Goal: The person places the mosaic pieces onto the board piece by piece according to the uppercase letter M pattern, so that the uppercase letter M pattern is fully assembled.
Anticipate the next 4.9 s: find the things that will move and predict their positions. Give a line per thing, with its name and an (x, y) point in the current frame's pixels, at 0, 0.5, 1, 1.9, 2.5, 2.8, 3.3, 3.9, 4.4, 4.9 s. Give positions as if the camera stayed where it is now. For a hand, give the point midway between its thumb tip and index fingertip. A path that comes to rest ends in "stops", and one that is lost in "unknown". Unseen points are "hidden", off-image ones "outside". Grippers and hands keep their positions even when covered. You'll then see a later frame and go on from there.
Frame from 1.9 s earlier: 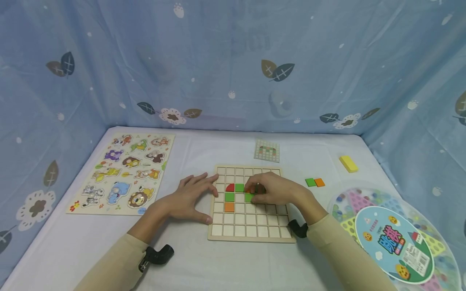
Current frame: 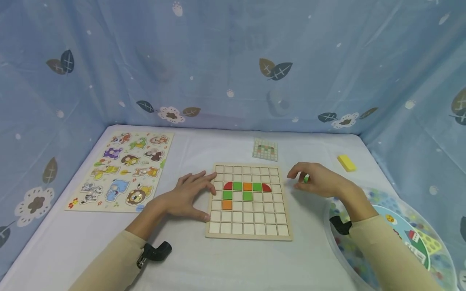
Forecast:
green square mosaic tile: (307, 179) (307, 179) (307, 179) (308, 181) (297, 177) (292, 176) (286, 176) (275, 183) (268, 191) (267, 194)
right hand: (294, 184) (301, 180) (307, 179) (308, 183) (298, 178) (294, 177) (288, 178) (276, 184) (269, 193) (267, 196)

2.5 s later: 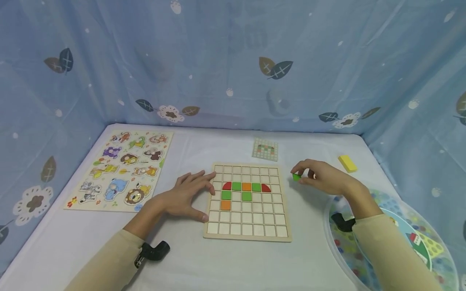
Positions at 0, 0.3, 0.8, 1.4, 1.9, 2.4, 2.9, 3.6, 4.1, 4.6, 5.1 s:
green square mosaic tile: (296, 178) (291, 177) (286, 177) (274, 183) (267, 191) (266, 195) stops
right hand: (298, 179) (294, 178) (288, 178) (275, 185) (268, 193) (266, 196) (267, 197) (273, 193) (286, 188) (302, 185) (313, 183)

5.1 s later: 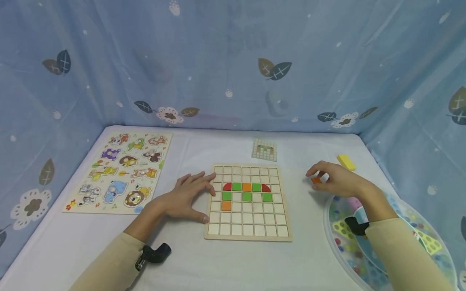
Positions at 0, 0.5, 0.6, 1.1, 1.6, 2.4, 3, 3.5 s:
orange square mosaic tile: (316, 181) (317, 182) (317, 181) (316, 187) (314, 185) (303, 178) (290, 184) (280, 190)
right hand: (312, 183) (318, 185) (317, 186) (317, 189) (315, 186) (304, 180) (292, 185) (281, 191)

